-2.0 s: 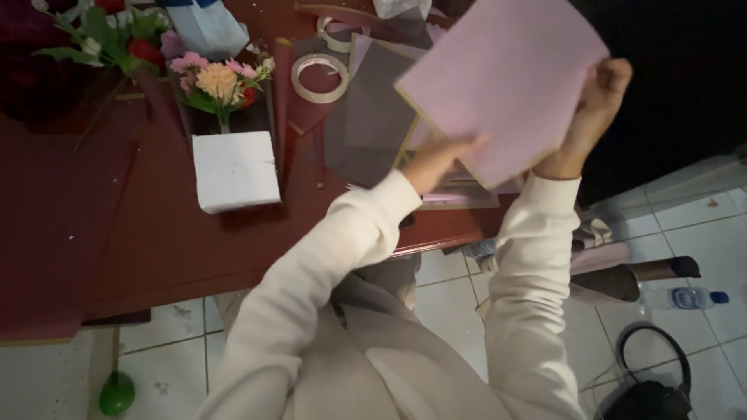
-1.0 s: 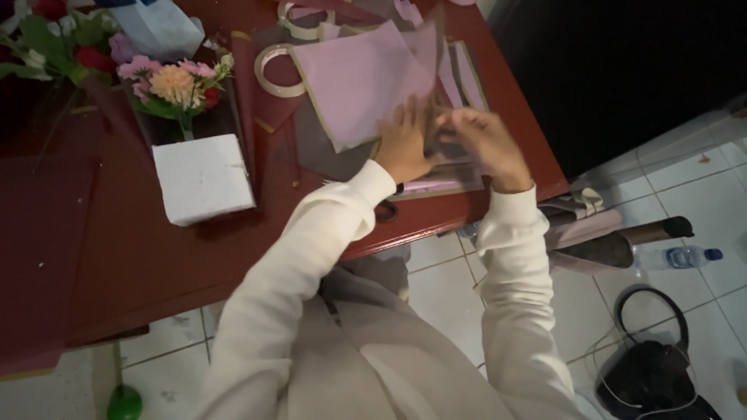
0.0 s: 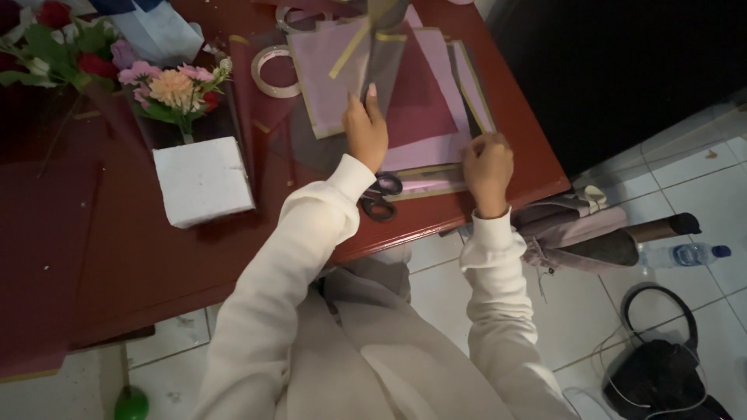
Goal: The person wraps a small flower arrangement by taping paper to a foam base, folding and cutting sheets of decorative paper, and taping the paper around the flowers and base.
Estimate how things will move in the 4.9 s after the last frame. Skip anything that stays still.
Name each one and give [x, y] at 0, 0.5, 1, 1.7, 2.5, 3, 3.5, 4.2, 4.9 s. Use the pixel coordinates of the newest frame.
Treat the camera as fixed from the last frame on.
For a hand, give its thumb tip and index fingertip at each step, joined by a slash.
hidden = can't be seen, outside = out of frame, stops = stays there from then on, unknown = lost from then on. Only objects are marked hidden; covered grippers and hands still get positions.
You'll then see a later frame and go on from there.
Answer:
long pink paper sheet with gold border: [434, 123] [441, 114] [460, 87] [475, 105] [335, 25] [406, 97] [373, 84] [321, 85] [260, 67]
bunch of gray and pink gold-edged sheets: [376, 52] [375, 53] [382, 55] [394, 100] stops
left hand: [369, 93]/[368, 92] [367, 93]/[364, 89] [374, 94]/[372, 89] [472, 169]/[460, 95] [278, 5]/outside [370, 116]/[363, 116] [356, 115]/[363, 101] [306, 79]/[321, 44] [313, 79]/[309, 79]
right hand: [468, 149]/[472, 149] [482, 136]/[483, 139] [529, 115]/[526, 118] [500, 106]/[479, 93] [435, 148]/[443, 129] [449, 145]/[461, 129] [446, 121]/[435, 102] [366, 74]/[369, 49] [335, 115]/[334, 96]

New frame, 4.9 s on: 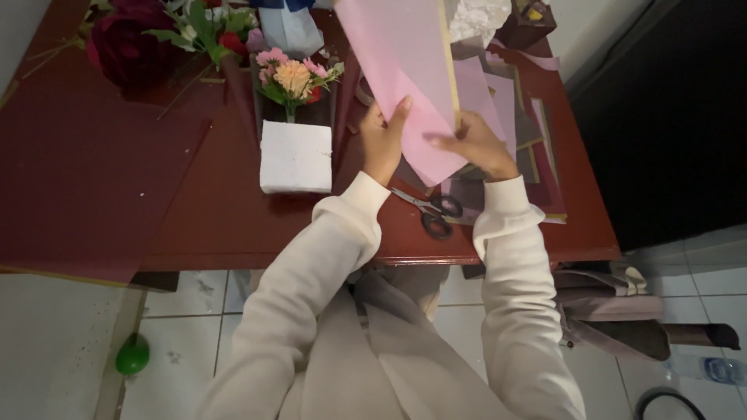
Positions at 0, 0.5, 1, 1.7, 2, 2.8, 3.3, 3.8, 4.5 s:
long pink paper sheet with gold border: [406, 76] [441, 83] [440, 66] [340, 59] [353, 68] [465, 107] [462, 83] [447, 83] [386, 75]
left hand: [411, 100]/[405, 99] [428, 115]/[377, 75] [398, 99]/[384, 82] [367, 75]/[383, 67] [374, 92]/[384, 76] [391, 89]/[379, 103] [382, 85]/[371, 103] [368, 83]/[356, 95] [392, 91]/[357, 64]
right hand: [424, 135]/[425, 119] [435, 114]/[433, 108] [467, 99]/[468, 100] [414, 133]/[411, 96] [447, 125]/[453, 84] [555, 87]/[544, 90] [544, 96]/[544, 106] [524, 113]/[542, 84] [448, 130]/[449, 118]

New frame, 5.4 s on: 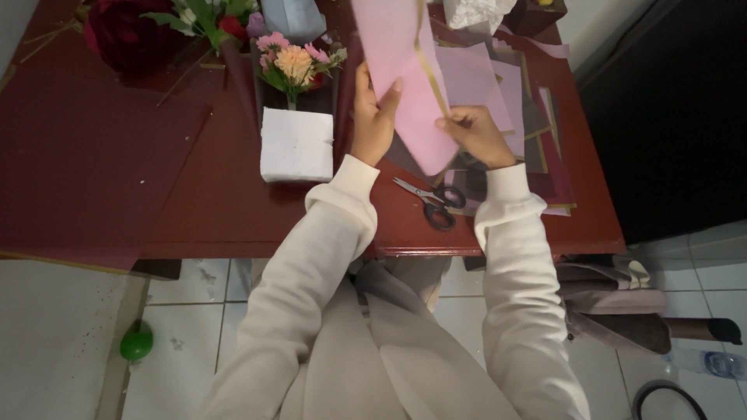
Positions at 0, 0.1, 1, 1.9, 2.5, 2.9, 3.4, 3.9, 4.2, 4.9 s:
long pink paper sheet with gold border: [406, 72] [403, 72] [396, 71] [401, 71] [352, 74] [101, 106] [150, 160] [258, 161] stops
flower arrangement on white foam base: [296, 112] [296, 112] [296, 112] [296, 112] [296, 112] [298, 117] [337, 84] [438, 92] [433, 98] [433, 98]
left hand: [398, 81]/[383, 59] [393, 79]/[381, 57] [387, 77]/[357, 43] [369, 73]/[356, 44] [321, 81]/[320, 66] [97, 143]/[94, 117] [143, 186]/[138, 167] [209, 183]/[172, 152] [270, 189]/[252, 169] [299, 203]/[285, 181]
right hand: [436, 120]/[452, 135] [430, 127]/[445, 135] [430, 119]/[450, 134] [445, 107]/[445, 111] [468, 97]/[458, 91] [315, 200]/[300, 116] [360, 167]/[341, 95] [424, 148]/[436, 85] [353, 177]/[343, 160] [333, 176]/[342, 164]

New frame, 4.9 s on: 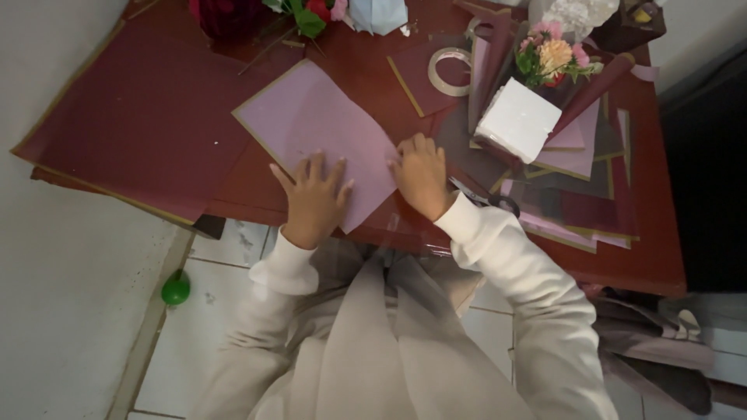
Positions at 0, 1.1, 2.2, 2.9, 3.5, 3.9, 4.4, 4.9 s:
long pink paper sheet with gold border: [320, 140] [438, 65] [354, 148] [349, 151] [351, 151] [347, 151] stops
left hand: [354, 185]/[344, 162] [269, 118]/[274, 96] [275, 169]/[267, 171] [403, 244]/[379, 193] [385, 229]/[372, 192] [369, 219]/[348, 191] [316, 205]/[299, 183] [324, 188]/[260, 183]
right hand: [391, 165]/[401, 155] [522, 107]/[510, 104] [425, 193]/[432, 190] [414, 194]/[412, 179] [390, 208]/[377, 193] [387, 207]/[377, 191] [402, 213]/[390, 191] [429, 219]/[420, 203]

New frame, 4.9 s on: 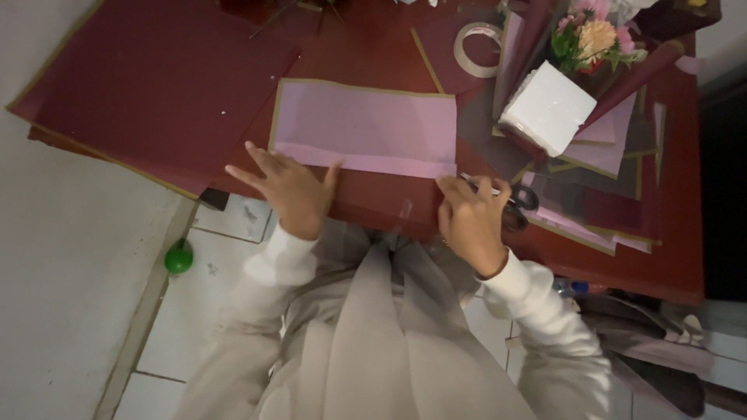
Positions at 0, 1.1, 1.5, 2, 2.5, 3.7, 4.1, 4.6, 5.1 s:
left hand: [339, 163]/[273, 153] [348, 162]/[271, 152] [338, 166]/[301, 147] [427, 205]/[436, 169] [298, 178]/[300, 149] [349, 159]/[295, 149] [345, 162]/[290, 152] [272, 159]/[242, 151] [258, 159]/[242, 152]
right hand: [447, 203]/[438, 185] [432, 205]/[429, 183] [441, 206]/[440, 181] [440, 199]/[437, 178] [446, 201]/[440, 179] [388, 193]/[385, 172] [448, 194]/[446, 180] [442, 176]/[458, 174] [452, 169]/[466, 166]

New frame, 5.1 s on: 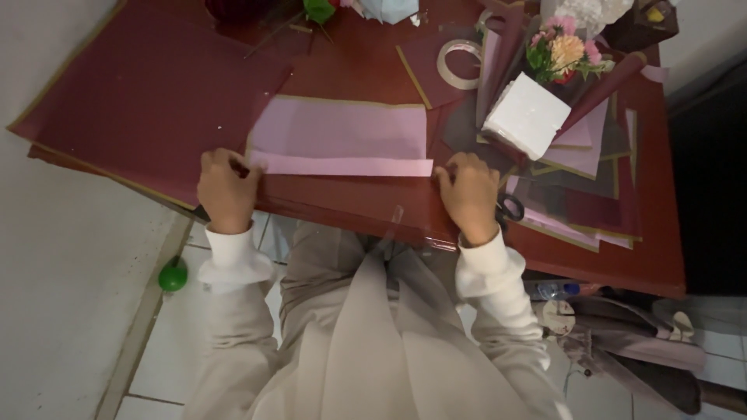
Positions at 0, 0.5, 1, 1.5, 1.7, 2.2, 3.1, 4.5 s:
long pink paper sheet with gold border: [341, 136] [340, 148] [339, 152] [334, 122] [358, 140] [384, 141] [407, 95] [407, 121]
black-handled scissors: [501, 204] [486, 202] [488, 207] [435, 205] [423, 159] [453, 128] [499, 210] [503, 206]
left hand: [254, 170]/[239, 163] [258, 177]/[229, 167] [250, 178]/[238, 170] [320, 179]/[308, 168] [371, 206]/[361, 187] [385, 188]/[398, 181] [437, 135]/[441, 148] [482, 175]/[475, 192]
right hand: [439, 172]/[453, 169] [498, 220]/[506, 200] [488, 218]/[495, 198] [419, 213]/[422, 188] [400, 165]/[410, 151] [419, 147]/[438, 117] [499, 202]/[453, 229] [514, 199]/[465, 210]

